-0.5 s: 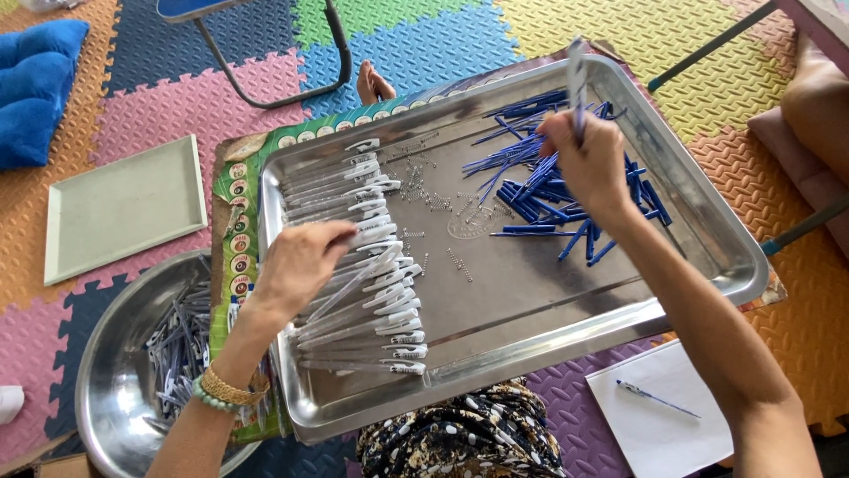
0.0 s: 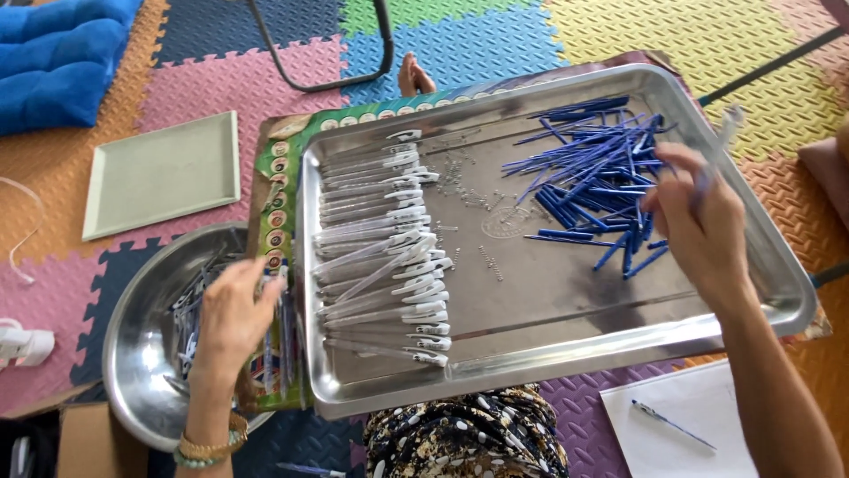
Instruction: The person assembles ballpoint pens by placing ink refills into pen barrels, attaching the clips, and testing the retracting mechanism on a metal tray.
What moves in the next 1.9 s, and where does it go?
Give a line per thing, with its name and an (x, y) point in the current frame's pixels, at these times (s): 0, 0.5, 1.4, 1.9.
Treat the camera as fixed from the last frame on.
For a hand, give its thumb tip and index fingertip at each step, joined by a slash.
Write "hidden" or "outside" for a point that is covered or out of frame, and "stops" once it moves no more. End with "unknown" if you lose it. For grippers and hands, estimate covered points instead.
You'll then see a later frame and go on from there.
white and blue ballpoint pen: (711, 162) (674, 248) (592, 301) (574, 307)
white and blue ballpoint pen: (285, 325) (285, 323) (441, 332) (464, 338)
left hand: (282, 284)/(268, 256) (280, 322)/(267, 308) (438, 338)/(450, 301) (467, 348)/(475, 305)
right hand: (665, 174)/(652, 152) (629, 253)/(609, 239) (508, 310)/(505, 303) (484, 319)/(495, 312)

